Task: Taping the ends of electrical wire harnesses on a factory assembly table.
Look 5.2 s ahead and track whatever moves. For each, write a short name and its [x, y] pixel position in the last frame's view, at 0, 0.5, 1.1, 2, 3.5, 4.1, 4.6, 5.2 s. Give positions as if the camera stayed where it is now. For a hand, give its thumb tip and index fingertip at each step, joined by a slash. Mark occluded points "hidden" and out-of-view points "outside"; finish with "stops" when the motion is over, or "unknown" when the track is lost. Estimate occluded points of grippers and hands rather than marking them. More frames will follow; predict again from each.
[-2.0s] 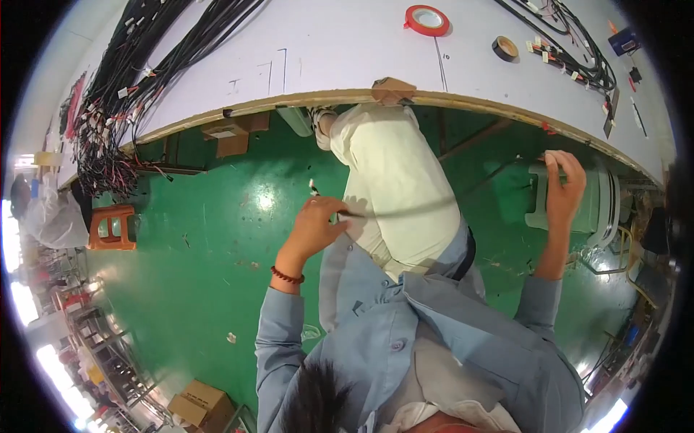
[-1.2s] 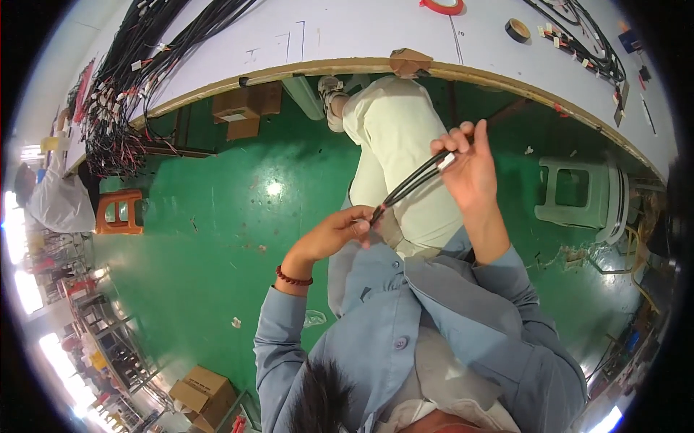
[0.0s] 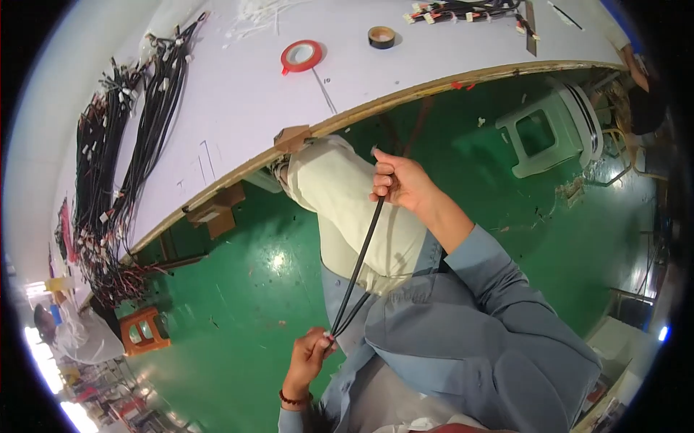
black wire harness with small white connector and orange wires: [363, 251] [359, 245] [360, 244] [352, 203] [360, 219] [359, 214] [368, 220] [377, 224]
black tape roll: [381, 37] [381, 37] [381, 37] [381, 37] [380, 214] [377, 220] [373, 202] [385, 203]
left hand: [327, 338]/[330, 348] [302, 347]/[305, 356] [367, 251]/[364, 234] [349, 214]/[364, 214] [356, 225]/[357, 219] [350, 224]/[353, 205] [361, 226]/[364, 216] [372, 227]/[379, 226]
right hand: [376, 150]/[393, 170] [391, 134]/[405, 158] [351, 214]/[335, 240] [399, 53]/[388, 27] [391, 225]/[365, 207] [387, 237]/[368, 177] [388, 214]/[363, 201] [380, 216]/[375, 213]

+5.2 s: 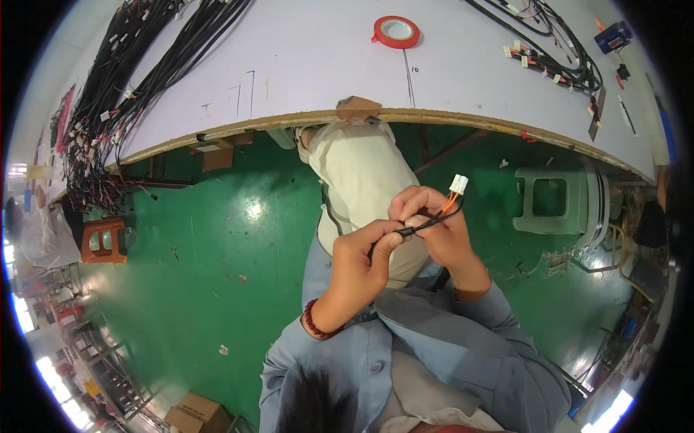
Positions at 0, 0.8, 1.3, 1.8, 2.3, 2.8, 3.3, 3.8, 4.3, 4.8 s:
black wire harness with small white connector and orange wires: [403, 232] [403, 240] [396, 233] [401, 237] [370, 219] [400, 241] [405, 247] [397, 237] [398, 228] [401, 239]
black tape roll: [423, 215] [412, 226] [415, 234] [416, 243] [418, 237] [414, 230] [414, 236] [418, 248] [407, 219] [392, 218]
left hand: [398, 233]/[401, 233] [400, 241]/[402, 240] [395, 236]/[399, 232] [399, 239]/[405, 237] [367, 227]/[379, 226] [397, 246]/[402, 239] [400, 248]/[402, 242] [387, 240]/[393, 232] [385, 235]/[390, 228] [394, 238]/[401, 251]
right hand: [410, 225]/[406, 221] [423, 240]/[401, 219] [420, 223]/[409, 216] [411, 255]/[408, 204] [419, 258]/[424, 239] [415, 256]/[420, 226] [418, 260]/[416, 222] [414, 272]/[407, 243] [414, 261]/[419, 201] [412, 241]/[404, 216]

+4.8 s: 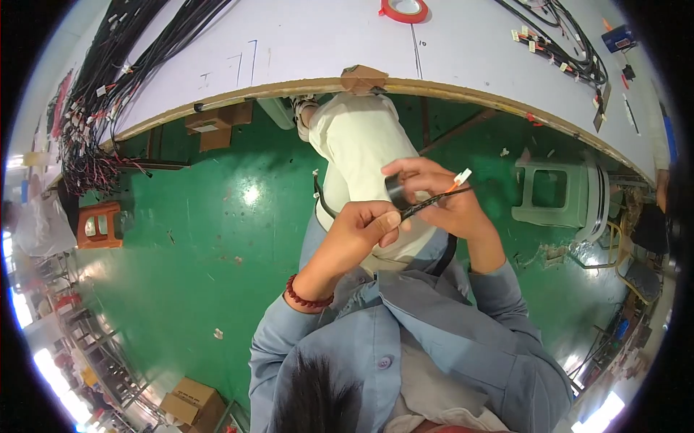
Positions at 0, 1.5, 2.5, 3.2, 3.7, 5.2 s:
black wire harness with small white connector and orange wires: [406, 214] [393, 215] [408, 222] [406, 204] [404, 213] [115, 350]
black tape roll: [398, 192] [397, 204] [422, 207] [404, 180] [415, 203] hidden
left hand: [398, 214]/[405, 228] [391, 223]/[392, 232] [403, 230]/[405, 238] [395, 218]/[402, 203] [400, 216]/[404, 226] [68, 314]/[79, 345]
right hand: [417, 217]/[410, 190] [408, 226]/[403, 215] [419, 233]/[411, 186] [458, 193]/[433, 199] [419, 226]/[402, 184] [481, 61]/[495, 44]

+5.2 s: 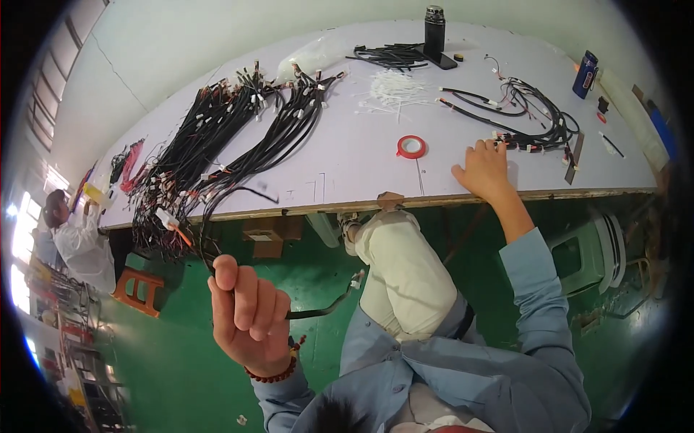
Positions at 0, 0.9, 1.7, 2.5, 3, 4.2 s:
black wire harness with small white connector and orange wires: [244, 298] [249, 92] hidden hidden hidden hidden
black wire harness with wide white connector: [484, 120] [484, 120] [497, 122] [525, 203] [484, 258] [402, 306]
left hand: [212, 273]/[223, 283] [140, 192]/[146, 179] [373, 191]/[379, 193] [444, 174]/[455, 167] [278, 188]/[275, 174] [394, 258]/[399, 243]
right hand: [463, 171]/[471, 155] [331, 62]/[307, 47] [495, 128]/[495, 125] [508, 222]/[512, 200] [537, 268]/[543, 262] [465, 270]/[454, 253]

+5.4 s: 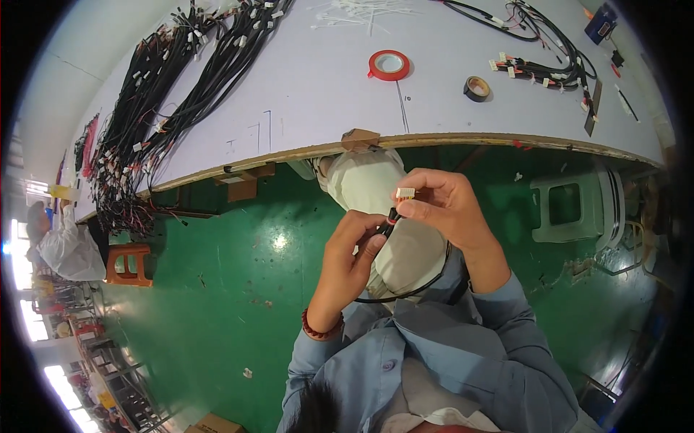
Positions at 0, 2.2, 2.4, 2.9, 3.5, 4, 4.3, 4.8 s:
black tape roll: [476, 89] [476, 89] [476, 89] [476, 89] [443, 212] [404, 241] [394, 236] [406, 245]
black wire harness with wide white connector: [374, 300] [351, 274] [353, 291] [369, 300] [392, 293] [372, 306] [369, 305] [367, 304]
left hand: [384, 238]/[384, 223] [350, 204]/[332, 185] [373, 227]/[360, 215] [397, 228]/[390, 209] [394, 244]/[384, 225] [396, 244]/[387, 234] [374, 232]/[374, 229] [357, 224]/[360, 225]
right hand: [404, 207]/[397, 196] [349, 277]/[339, 260] [362, 294]/[355, 279] [488, 101]/[483, 71] [432, 214]/[428, 216] [407, 247]/[393, 214] [399, 255]/[403, 241] [414, 255]/[418, 251]

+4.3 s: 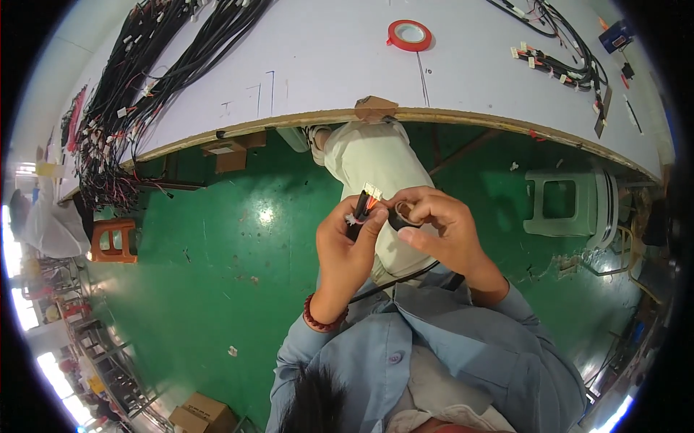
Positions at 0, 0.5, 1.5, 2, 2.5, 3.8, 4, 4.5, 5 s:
black tape roll: [406, 216] [416, 226] [414, 210] [420, 194] [420, 193] [421, 213] [424, 214] [420, 225] [421, 220]
black wire harness with wide white connector: [374, 290] [372, 289] [368, 289] [365, 248] [373, 241] [380, 254] [381, 257] [388, 250] [385, 249]
left hand: [384, 211]/[382, 208] [365, 201]/[367, 202] [371, 205]/[370, 206] [369, 212]/[382, 194] [373, 206]/[386, 197] [399, 231]/[389, 206] [397, 230]/[393, 210] [402, 228]/[400, 218] [401, 223]/[400, 216]
right hand: [409, 237]/[414, 222] [427, 239]/[429, 235] [397, 218]/[394, 208] [415, 196]/[406, 192] [409, 192]/[398, 189] [410, 217]/[399, 213] [414, 222]/[405, 219] [419, 231]/[409, 223] [419, 237]/[405, 219]

